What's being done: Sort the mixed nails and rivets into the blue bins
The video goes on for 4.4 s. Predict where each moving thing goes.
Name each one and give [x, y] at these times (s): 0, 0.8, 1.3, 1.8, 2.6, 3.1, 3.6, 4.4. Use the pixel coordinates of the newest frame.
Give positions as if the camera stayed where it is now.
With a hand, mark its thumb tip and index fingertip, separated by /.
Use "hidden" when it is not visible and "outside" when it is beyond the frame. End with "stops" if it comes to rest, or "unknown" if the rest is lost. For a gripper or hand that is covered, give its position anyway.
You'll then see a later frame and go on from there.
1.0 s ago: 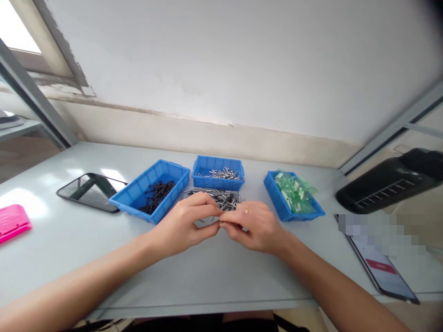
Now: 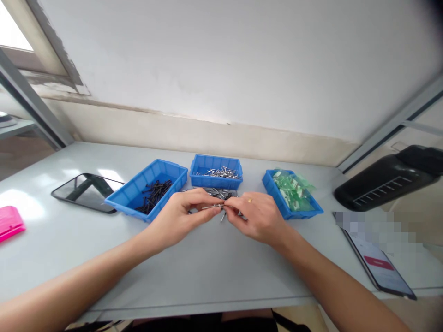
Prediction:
silver nail: [215, 207] [222, 208] [217, 208] [221, 210] [223, 204] [221, 199] [223, 202] hidden
left hand: [217, 210]/[224, 206] [218, 214]/[219, 219] [217, 213]/[217, 220] [219, 209]/[221, 215] [216, 209]/[226, 210] [216, 198]/[213, 214] [213, 195]/[207, 211] [218, 235]/[215, 238]
right hand: [227, 208]/[227, 210] [229, 212]/[224, 209] [225, 215]/[213, 202] [220, 217]/[223, 215] [229, 205]/[228, 208] [231, 202]/[229, 204] [230, 209]/[224, 209] [235, 189]/[233, 171]

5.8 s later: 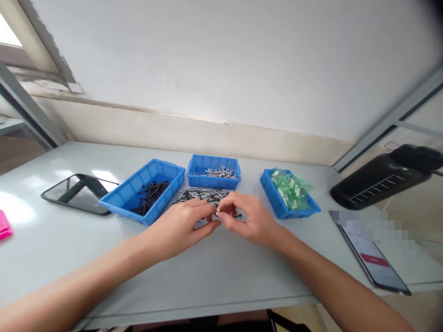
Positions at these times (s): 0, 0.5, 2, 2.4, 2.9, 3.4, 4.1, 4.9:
silver nail: [217, 213] [221, 199] [220, 213] [219, 200] [216, 208] [220, 198] [220, 214] [215, 208]
left hand: [216, 221]/[210, 227] [211, 207]/[211, 212] [213, 217]/[210, 226] [207, 203]/[209, 208] [209, 208]/[210, 211] [208, 206]/[209, 210] [216, 219]/[213, 225] [211, 212]/[227, 206]
right hand: [222, 216]/[220, 217] [230, 202]/[230, 206] [226, 216]/[215, 215] [232, 201]/[226, 198] [221, 214]/[221, 218] [232, 202]/[228, 200] [222, 217]/[219, 216] [224, 213]/[222, 216]

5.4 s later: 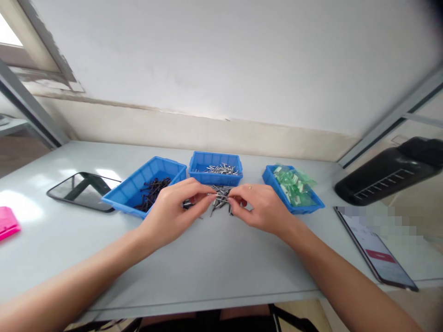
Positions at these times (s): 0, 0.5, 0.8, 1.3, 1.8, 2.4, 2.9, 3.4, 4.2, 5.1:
black screw: hidden hidden hidden hidden hidden hidden [233, 211] [224, 199] [219, 206] [218, 198]
left hand: [212, 197]/[215, 198] [209, 195]/[213, 199] [211, 193]/[213, 194] [214, 210]/[214, 209] [210, 216]/[210, 218] [210, 217]/[209, 219] [210, 216]/[211, 218] [215, 215]/[215, 212] [218, 216]/[217, 221] [211, 201]/[213, 204]
right hand: [233, 199]/[231, 202] [232, 209]/[228, 206] [234, 198]/[232, 200] [239, 183]/[234, 179] [238, 211]/[230, 210] [237, 208]/[235, 212] [234, 212]/[231, 216] [227, 201]/[221, 203] [223, 206]/[219, 207] [221, 207]/[217, 203]

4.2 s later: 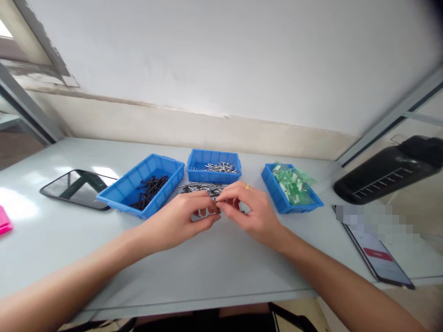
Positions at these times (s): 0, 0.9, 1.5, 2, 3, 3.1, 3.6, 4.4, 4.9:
left hand: [216, 215]/[216, 220] [210, 200]/[211, 203] [214, 216]/[216, 222] [212, 211]/[215, 214] [209, 205]/[212, 205] [210, 205]/[212, 204] [216, 217]/[209, 224] [213, 209]/[215, 211] [213, 211]/[217, 209]
right hand: [222, 205]/[218, 206] [219, 206]/[216, 202] [230, 209]/[223, 208] [228, 207]/[223, 205] [224, 209]/[220, 208] [228, 203]/[223, 200] [222, 218]/[218, 218] [225, 213]/[222, 213] [223, 210]/[219, 211]

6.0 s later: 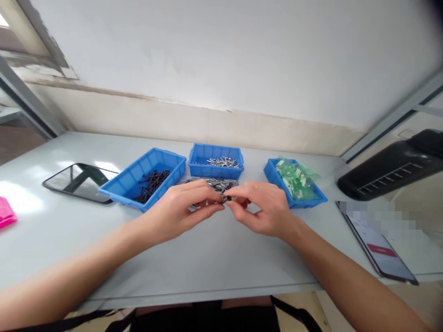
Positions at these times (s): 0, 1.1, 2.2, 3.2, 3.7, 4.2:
black screw: [227, 198] [221, 202] [210, 196] hidden hidden hidden
left hand: [217, 208]/[220, 210] [211, 206]/[218, 205] [210, 201]/[212, 202] [173, 169]/[173, 167] [212, 215]/[213, 216] [212, 209]/[211, 208]
right hand: [231, 204]/[225, 203] [229, 203]/[222, 202] [222, 206]/[219, 202] [229, 198]/[225, 196] [239, 208]/[235, 208] [234, 197]/[222, 192]

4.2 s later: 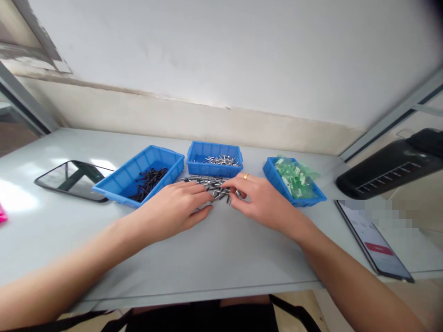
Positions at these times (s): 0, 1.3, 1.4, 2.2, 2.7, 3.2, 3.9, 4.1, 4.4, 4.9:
black screw: hidden [217, 192] [216, 194] [219, 206] [220, 200] [218, 191] [217, 194] [214, 190] [215, 192] [220, 199]
left hand: [210, 208]/[210, 207] [213, 200]/[216, 198] [212, 199]/[215, 195] [215, 210]/[220, 205] [214, 206]/[218, 202] [207, 196]/[211, 194] [211, 200]/[214, 198] [212, 196]/[211, 198] [213, 200]/[213, 200] [213, 199]/[223, 197]
right hand: [233, 196]/[221, 191] [223, 195]/[217, 196] [223, 195]/[218, 197] [218, 208]/[219, 214] [220, 204]/[218, 207] [228, 197]/[222, 196] [223, 205]/[216, 201] [222, 203]/[214, 196] [217, 211]/[216, 213] [221, 202]/[216, 204]

